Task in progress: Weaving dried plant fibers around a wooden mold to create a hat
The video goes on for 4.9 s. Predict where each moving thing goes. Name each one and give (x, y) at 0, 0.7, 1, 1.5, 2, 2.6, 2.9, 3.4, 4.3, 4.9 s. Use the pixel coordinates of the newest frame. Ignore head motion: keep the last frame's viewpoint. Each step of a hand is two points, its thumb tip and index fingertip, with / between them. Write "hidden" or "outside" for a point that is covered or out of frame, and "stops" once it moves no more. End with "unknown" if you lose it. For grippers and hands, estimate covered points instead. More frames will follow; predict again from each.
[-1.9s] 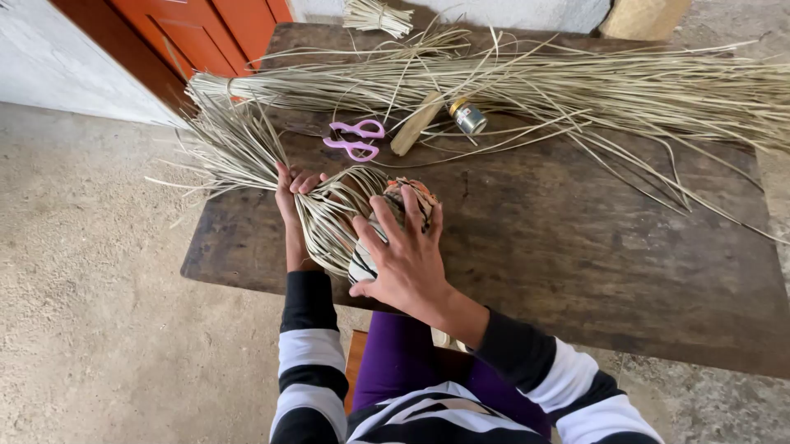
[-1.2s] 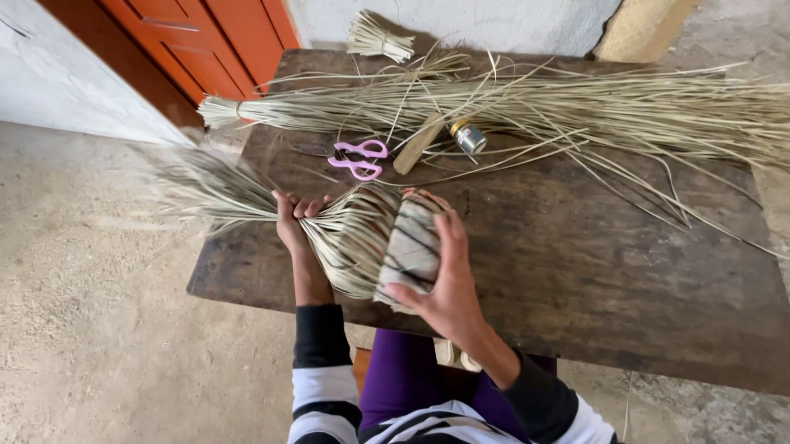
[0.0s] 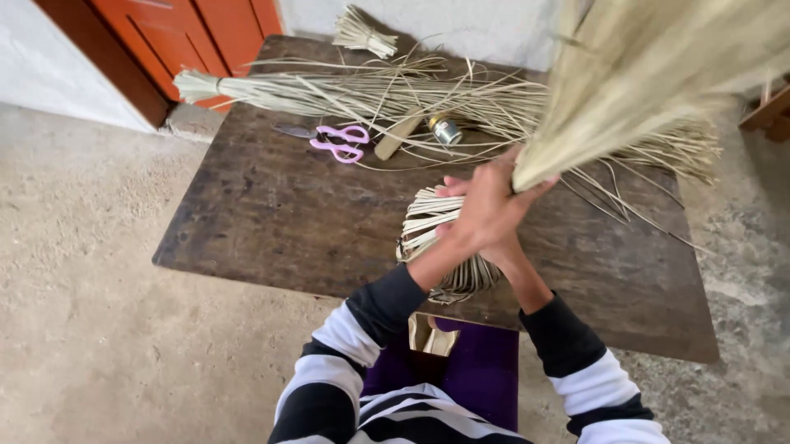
partly woven straw hat on wooden mold: (447, 237) (466, 238) (489, 237) (498, 237) (501, 238) (511, 236) (516, 232) (514, 231) (525, 223) (562, 204)
patterned support ring wrapped in black cord: (452, 294) (419, 263) (435, 258) (438, 254) (440, 253) (450, 250) (456, 247) (451, 243) (464, 236) (514, 224)
left hand: (563, 185)/(546, 174) (421, 254)/(393, 231) (435, 242)/(424, 228) (442, 226)/(450, 229) (453, 221)/(458, 225) (461, 224)/(464, 223) (463, 216)/(465, 216) (462, 264)/(449, 234) (457, 252)/(462, 238) (484, 271)/(498, 251)
right hand: (439, 222)/(460, 184) (483, 212)/(502, 207) (526, 213)/(531, 212) (535, 217)/(542, 217) (540, 224)/(549, 220) (554, 223)/(564, 221) (561, 219)/(569, 217) (560, 216)/(567, 214) (573, 209)/(577, 210) (580, 190)/(582, 201)

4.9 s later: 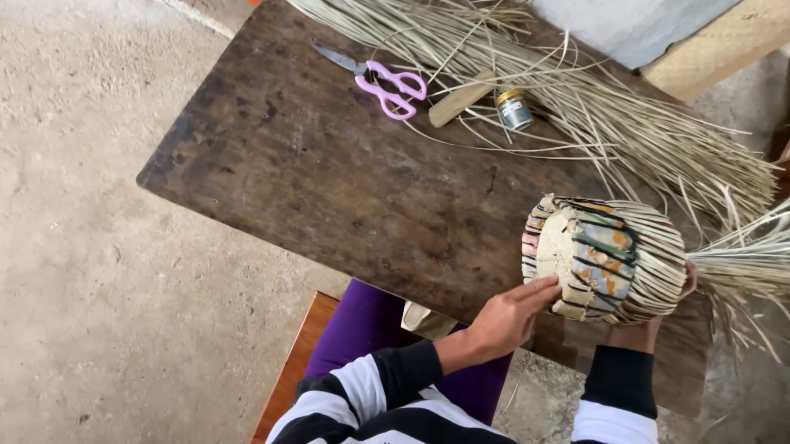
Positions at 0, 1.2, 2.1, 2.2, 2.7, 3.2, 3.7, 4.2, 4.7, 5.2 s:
partly woven straw hat on wooden mold: (652, 259) (624, 268) (620, 273) (619, 276) (602, 283) (595, 292) (598, 288) (589, 283) (593, 257) (612, 262)
patterned support ring wrapped in black cord: (580, 258) (543, 255) (534, 257) (533, 259) (514, 264) (504, 272) (504, 272) (492, 272) (503, 245) (512, 247)
left hand: (536, 303)/(561, 288) (550, 269)/(551, 266) (535, 282)/(538, 272) (532, 287)/(535, 275) (524, 249)/(519, 262) (525, 240)/(531, 255) (518, 237)/(523, 249) (497, 236)/(512, 249) (546, 311)/(520, 260) (535, 311)/(534, 287)
right hand: (672, 246)/(668, 258) (682, 262)/(679, 272) (682, 269)/(685, 278) (680, 273)/(685, 281) (672, 298)/(680, 295) (663, 310)/(672, 306) (672, 303)/(681, 299) (663, 295)/(676, 291) (665, 249)/(673, 252) (689, 253)/(688, 256)

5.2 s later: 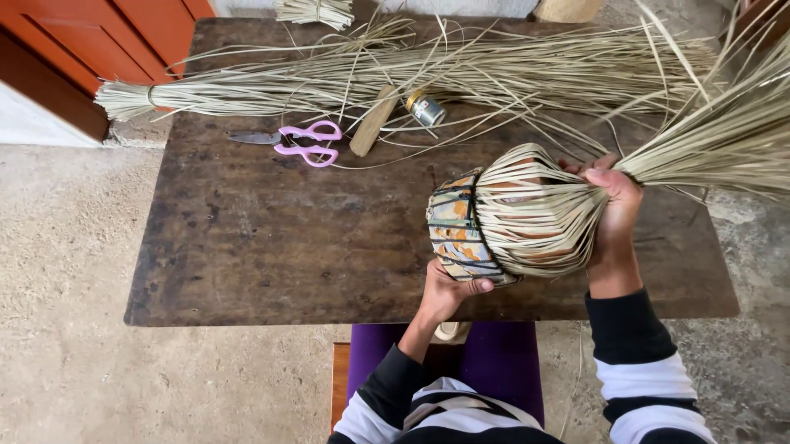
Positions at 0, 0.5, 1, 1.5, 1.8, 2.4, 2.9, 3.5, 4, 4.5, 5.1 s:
partly woven straw hat on wooden mold: (537, 212) (533, 227) (532, 252) (570, 254) (596, 221) (517, 286) (532, 304) (607, 316) (647, 299) (606, 275) (618, 236)
patterned support ring wrapped in black cord: (459, 233) (458, 245) (464, 263) (463, 259) (494, 260) (493, 317) (493, 317) (493, 317) (493, 317) hidden hidden
left hand: (495, 285)/(486, 263) (481, 296)/(481, 272) (449, 230)/(464, 231) (425, 243)/(449, 241) (434, 253)/(440, 244) (505, 293)/(447, 199) (510, 249)/(480, 199) (454, 190)/(464, 207) (451, 209)/(454, 229) (425, 203)/(425, 219) (426, 184)/(425, 201)
right hand: (593, 176)/(598, 178) (590, 194)/(590, 192) (593, 231)/(598, 226) (655, 244)/(666, 240) (611, 178)/(627, 187) (453, 224)/(469, 213) (425, 233)/(440, 206) (649, 276)/(623, 161) (702, 275)/(648, 221) (652, 274)/(628, 227) (620, 257)/(623, 220)

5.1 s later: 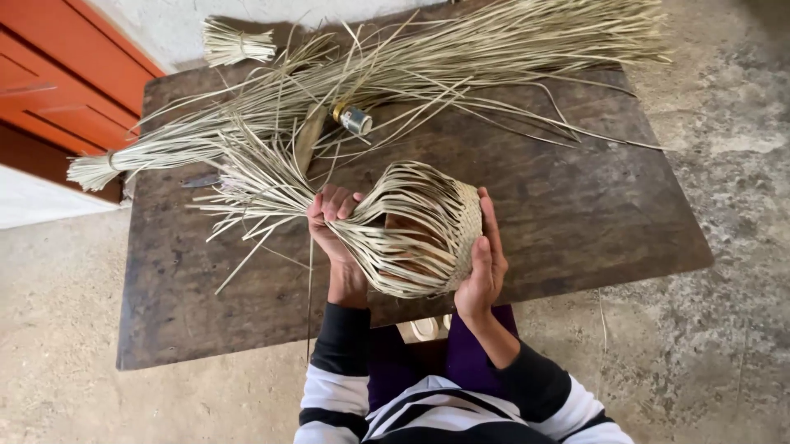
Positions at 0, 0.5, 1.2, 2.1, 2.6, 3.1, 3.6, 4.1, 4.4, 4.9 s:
partly woven straw hat on wooden mold: (411, 229) (404, 195) (367, 215) (381, 203) (390, 191) (386, 195) (391, 196) (380, 196) (371, 200) (385, 214)
left hand: (316, 198)/(322, 213) (317, 193)/(324, 207) (308, 193)/(314, 203) (103, 197)/(65, 234) (409, 220)/(414, 215) (433, 245)/(425, 207) (423, 242)/(412, 205) (406, 244)/(394, 209) (389, 280)/(376, 222) (322, 252)/(331, 246)
right hand: (484, 238)/(488, 199) (479, 210)/(480, 172) (469, 225)/(474, 185) (579, 237)/(572, 211) unknown

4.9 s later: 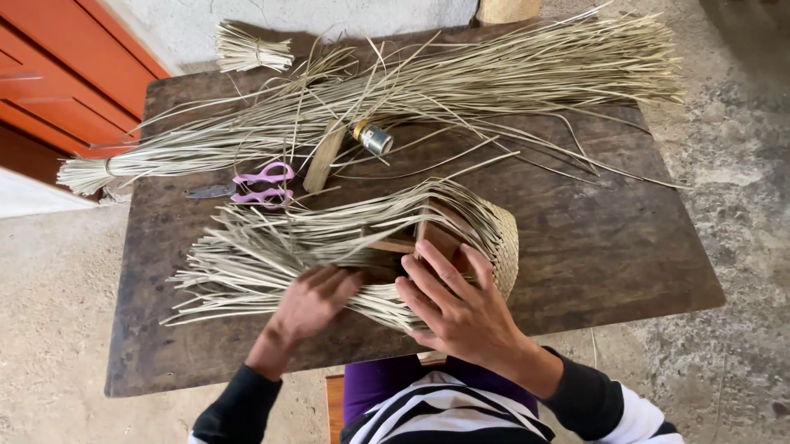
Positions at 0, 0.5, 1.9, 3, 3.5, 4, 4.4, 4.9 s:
partly woven straw hat on wooden mold: (422, 252) (420, 252) (449, 244) (450, 260) (431, 261) stops
left hand: (345, 283)/(357, 278) (218, 348)/(212, 295) (493, 261)/(494, 266) (477, 247)/(481, 250) (372, 245)/(371, 224) (370, 240)/(373, 231) (364, 244)/(367, 230) (365, 250)/(364, 230)
right hand: (404, 326)/(401, 282) (403, 310)/(400, 283) (511, 298)/(500, 276) (543, 259)/(533, 241) (522, 241)/(506, 215) (507, 272)/(503, 264) (514, 273)/(511, 262) (501, 268)/(504, 265)

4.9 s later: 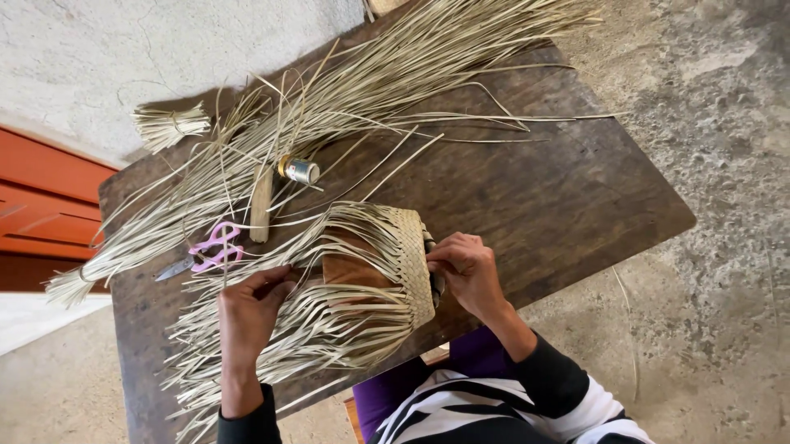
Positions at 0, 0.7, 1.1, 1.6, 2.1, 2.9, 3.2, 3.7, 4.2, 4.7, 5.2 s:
partly woven straw hat on wooden mold: (349, 281) (345, 283) (353, 287) (335, 298) (325, 293) (314, 300) (316, 300) (304, 305) (317, 299) (321, 305) (323, 306)
left hand: (292, 289)/(285, 271) (315, 280)/(319, 265) (321, 276)/(323, 264) (312, 299)/(327, 295) (359, 296)/(365, 287) (334, 330)/(346, 314) (340, 330)/(347, 312) (336, 307)/(345, 317) (358, 291)/(358, 302) (333, 257)/(330, 264) (344, 251)/(336, 257)
right hand: (425, 265)/(426, 262) (424, 250)/(418, 227) (428, 266)/(426, 241) (437, 262)/(425, 257) (392, 293)/(383, 295) (377, 301)/(383, 293) (388, 293)/(396, 292) (392, 290)/(398, 296) (396, 298)/(395, 292) (391, 291)/(392, 293) (388, 294)/(387, 296)

